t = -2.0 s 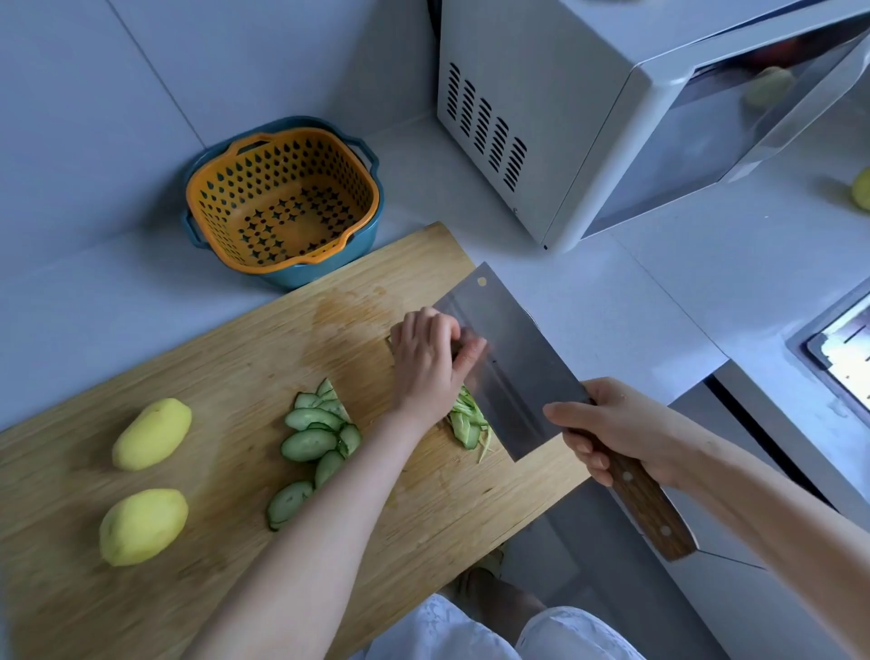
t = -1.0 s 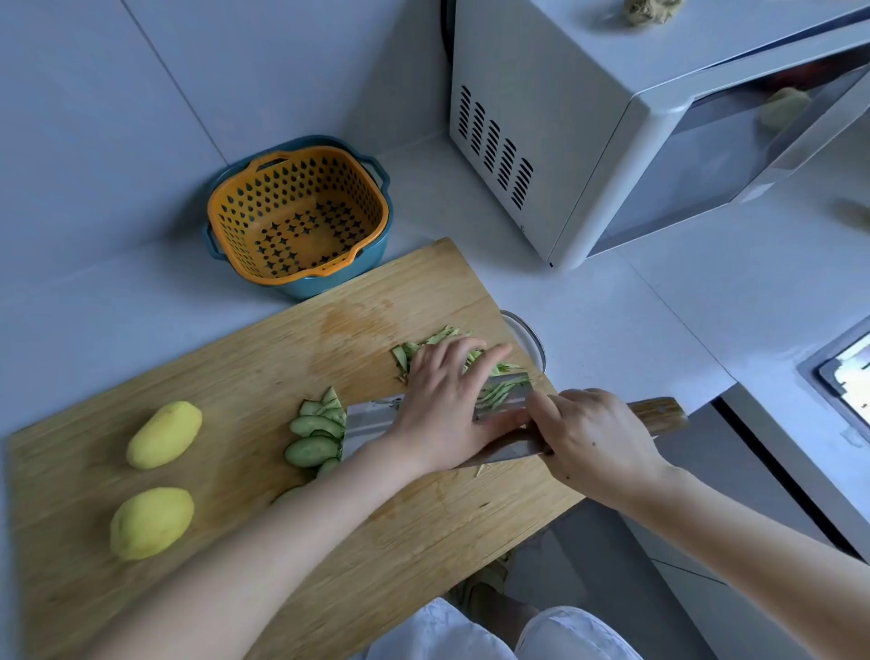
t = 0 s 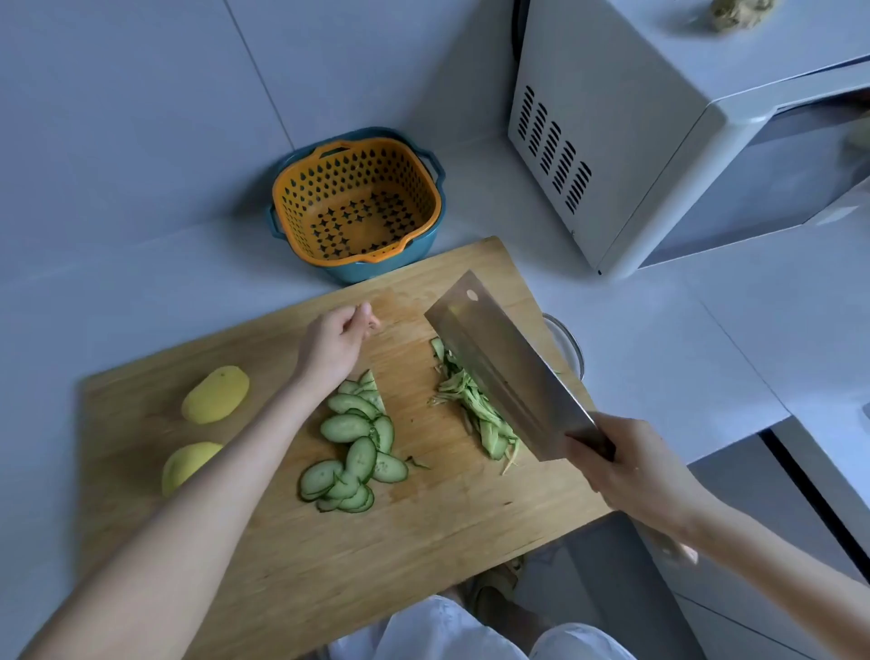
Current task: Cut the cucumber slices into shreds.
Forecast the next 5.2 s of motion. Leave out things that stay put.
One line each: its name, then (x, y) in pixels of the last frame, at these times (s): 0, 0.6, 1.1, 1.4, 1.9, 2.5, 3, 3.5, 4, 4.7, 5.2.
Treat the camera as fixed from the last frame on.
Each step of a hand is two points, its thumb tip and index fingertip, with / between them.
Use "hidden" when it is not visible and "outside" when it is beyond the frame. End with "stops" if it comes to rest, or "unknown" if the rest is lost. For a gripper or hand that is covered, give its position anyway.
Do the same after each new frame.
cleaver with wooden handle: (533, 392) (422, 412) (414, 417) (410, 415) (416, 412) (389, 430) (396, 428) (388, 435) (385, 424) (385, 429) (393, 437)
larger bunch of cucumber slices: (357, 416) (357, 416) (324, 435) (320, 438) (332, 430) (339, 429) (341, 434) (364, 440) (364, 434) (359, 446) (361, 447)
left hand: (368, 303)/(380, 328) (342, 407)/(321, 390) (367, 449)/(372, 439) (324, 416)/(319, 417) (392, 460)/(403, 437) (344, 405)/(318, 415) (346, 408)/(321, 411) (364, 404)/(362, 398) (363, 400)/(366, 404) (354, 399)/(365, 403) (348, 404)/(361, 406)
right hand: (565, 441)/(584, 464) (445, 436)/(460, 463) (445, 446)/(451, 478) (442, 447)/(446, 480) (446, 444)/(454, 475) (415, 459)/(419, 479) (430, 458)/(436, 481) (436, 531)/(430, 522) (437, 471)/(427, 481) (427, 469)/(424, 486) (434, 471)/(439, 500)

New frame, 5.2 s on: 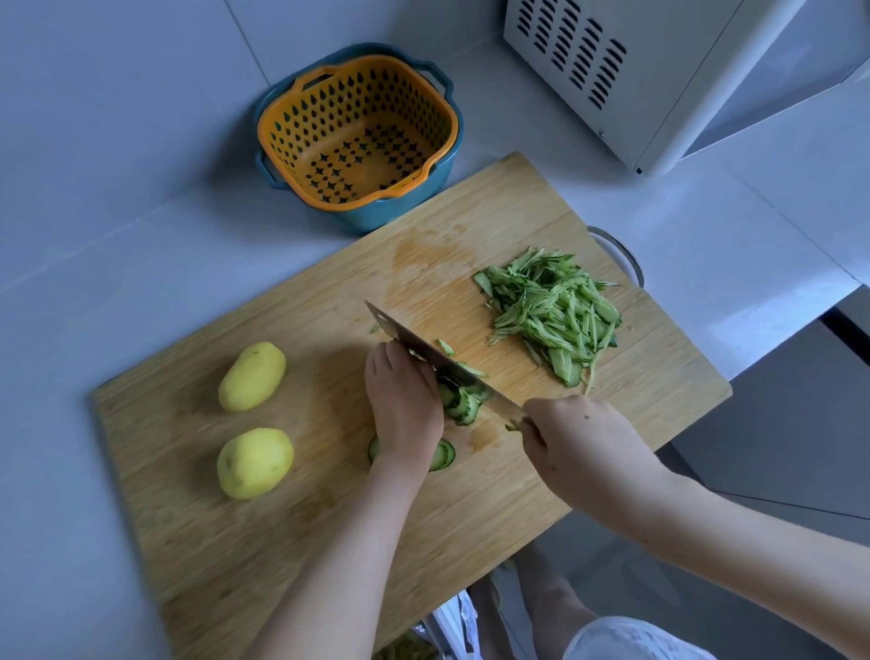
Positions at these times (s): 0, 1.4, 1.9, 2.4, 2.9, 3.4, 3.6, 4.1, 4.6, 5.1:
cleaver with wooden handle: (470, 380) (475, 397) (468, 394) (471, 401) (441, 372) (436, 372) (462, 397) (466, 369) (455, 409) (424, 368)
larger bunch of cucumber slices: (455, 391) (456, 391) (455, 388) (451, 386) (451, 387) (451, 388) (451, 389) (430, 379) (442, 374) (436, 381)
left hand: (406, 357)/(415, 359) (409, 366)/(411, 368) (410, 368)/(415, 370) (404, 373)/(413, 376) (403, 373)/(416, 375) (403, 371)/(413, 374) (412, 371)/(413, 369) (393, 376)/(405, 384) (407, 380)/(406, 385) (402, 381)/(407, 385)
right hand: (523, 407)/(541, 435) (534, 427)/(551, 459) (522, 421)/(538, 452) (523, 425)/(544, 462) (488, 398)/(500, 425) (481, 397)/(492, 424) (508, 425)/(532, 460) (501, 399)/(522, 435) (511, 438)/(526, 474) (466, 394)/(481, 426)

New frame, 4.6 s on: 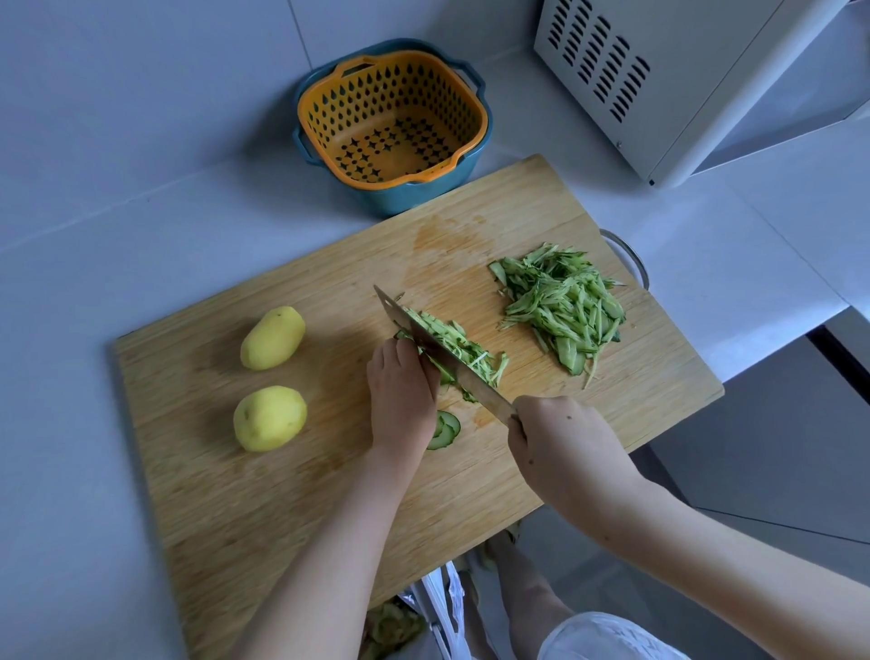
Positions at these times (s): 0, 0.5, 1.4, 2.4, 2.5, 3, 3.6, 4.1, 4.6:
cleaver with wooden handle: (469, 378) (441, 339) (432, 354) (428, 353) (433, 359) (429, 365) (426, 361) (432, 370) (414, 354)
larger bunch of cucumber slices: (454, 352) (447, 358) (447, 347) (447, 348) (449, 352) (449, 350) (447, 349) (446, 350) (434, 335)
left hand: (421, 353)/(418, 361) (416, 354)/(419, 360) (408, 363)/(415, 363) (417, 374)/(415, 381) (415, 372)/(414, 380) (410, 372)/(414, 383) (407, 380)/(411, 389) stops
right hand: (518, 410)/(532, 439) (479, 367)/(492, 396) (476, 391)/(484, 413) (472, 389)/(478, 412) (480, 398)/(492, 427) (466, 395)/(480, 422) (473, 393)/(487, 420) (481, 398)/(499, 425) (462, 374)/(474, 399)

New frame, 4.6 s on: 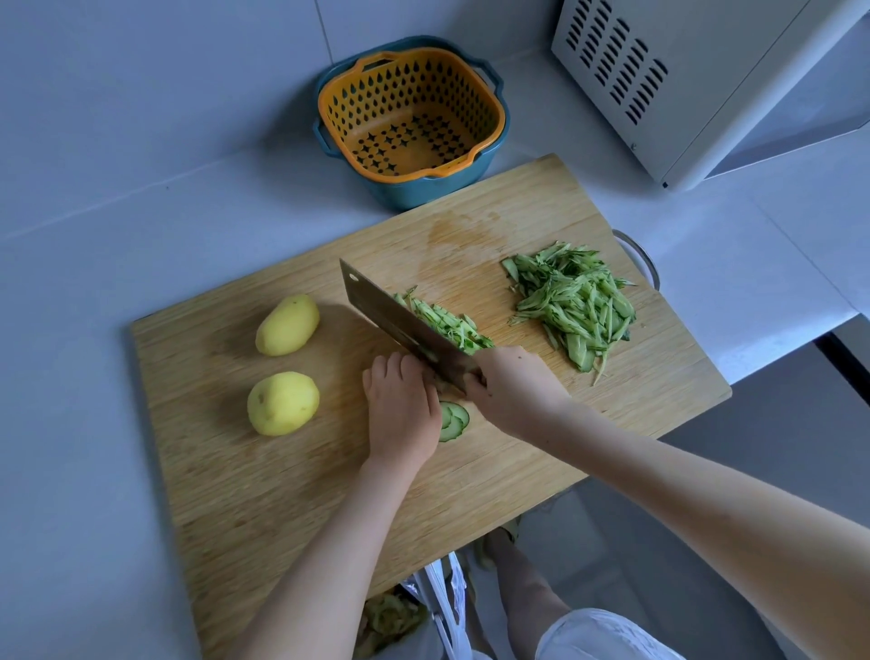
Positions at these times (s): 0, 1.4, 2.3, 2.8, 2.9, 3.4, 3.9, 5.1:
cleaver with wooden handle: (427, 344) (461, 362) (473, 389) (469, 394) (466, 396) (470, 419) (469, 412) (456, 414)
larger bunch of cucumber slices: (446, 328) (500, 318) (510, 310) hidden hidden hidden hidden hidden
smaller bunch of cucumber slices: (451, 422) (451, 422) (456, 439) (448, 439) (450, 444) (456, 443) (457, 436) (464, 445)
left hand: (416, 377)/(421, 380) (380, 372)/(375, 378) (457, 449)/(456, 395) (442, 443)/(420, 411) (429, 426)/(418, 428) (438, 421)/(431, 426) stops
right hand: (473, 367)/(485, 391) (506, 380)/(523, 407) (520, 412)/(545, 440) (514, 421)/(536, 450) (513, 422)/(534, 453) (535, 444)/(547, 465) (536, 439)/(552, 471) (507, 436)/(530, 468)

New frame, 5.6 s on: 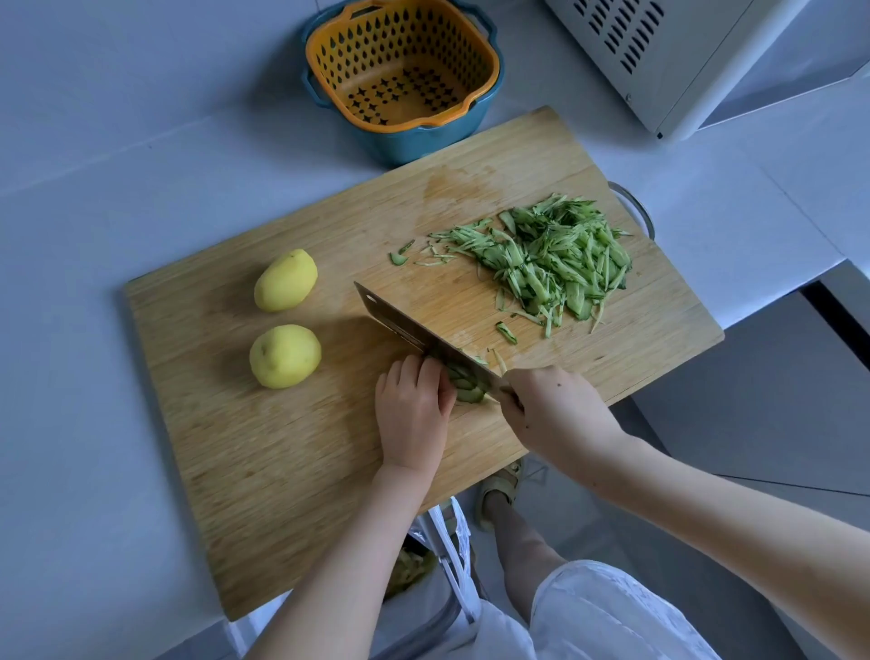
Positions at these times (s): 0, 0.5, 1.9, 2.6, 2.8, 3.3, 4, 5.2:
cleaver with wooden handle: (457, 359) (456, 363) (451, 365) (444, 387) (440, 381) (501, 315) (644, 190) (622, 239)
pile of cucumber shreds: (556, 257) (556, 257) (556, 257) (556, 257) (556, 257) (560, 256) (562, 237) (589, 208)
smaller bunch of cucumber slices: (466, 382) (464, 384) (459, 382) (460, 374) (461, 372) (543, 292) hidden hidden
left hand: (438, 374)/(434, 377) (437, 376)/(435, 379) (433, 373)/(434, 383) (403, 383)/(412, 390) (383, 383)/(391, 387) (379, 349)/(378, 334) (561, 189)/(504, 170) (620, 150)/(567, 141)
right hand: (509, 383)/(533, 410) (510, 389)/(530, 418) (485, 394)/(505, 418) (492, 410)/(512, 441) (484, 410)/(506, 443) (534, 340)/(552, 365) (660, 226)/(704, 230) (707, 254)/(708, 216)

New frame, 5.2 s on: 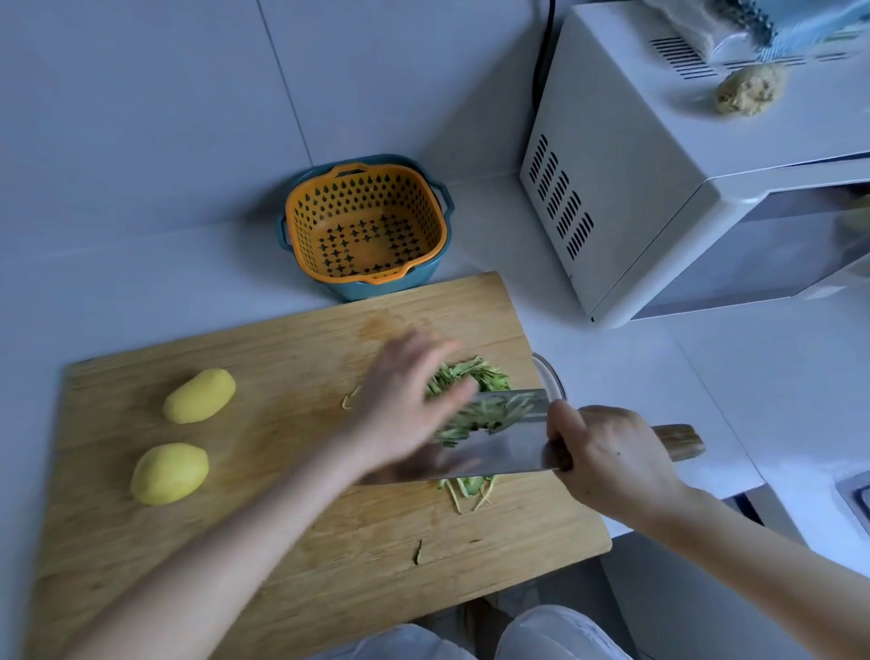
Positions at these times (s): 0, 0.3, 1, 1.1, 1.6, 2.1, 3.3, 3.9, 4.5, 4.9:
cleaver with wooden handle: (500, 433) (467, 472) (484, 512) (469, 551) (488, 466) (463, 384) (478, 400) (472, 419) (532, 414) (559, 414)
pile of cucumber shreds: (466, 401) (471, 387) (460, 418) (460, 418) (456, 406) (451, 357) (447, 339) (468, 348) (473, 353) (460, 356)
left hand: (476, 370)/(461, 334) (483, 393)/(458, 340) (372, 333)/(371, 338) (339, 358)/(341, 346) (343, 375)/(354, 359) (391, 347)/(403, 345) (395, 286)/(386, 288) (465, 313)/(447, 299) (477, 374)/(456, 315) (413, 337)/(413, 351)
right hand: (580, 467)/(572, 437) (549, 444)/(534, 451) (534, 502)/(568, 505) (519, 524)/(550, 523) (534, 455)/(560, 459) (508, 371)/(529, 367) (545, 400)/(548, 410) (555, 388)/(547, 399) (618, 397)/(613, 414) (624, 444)/(642, 452)

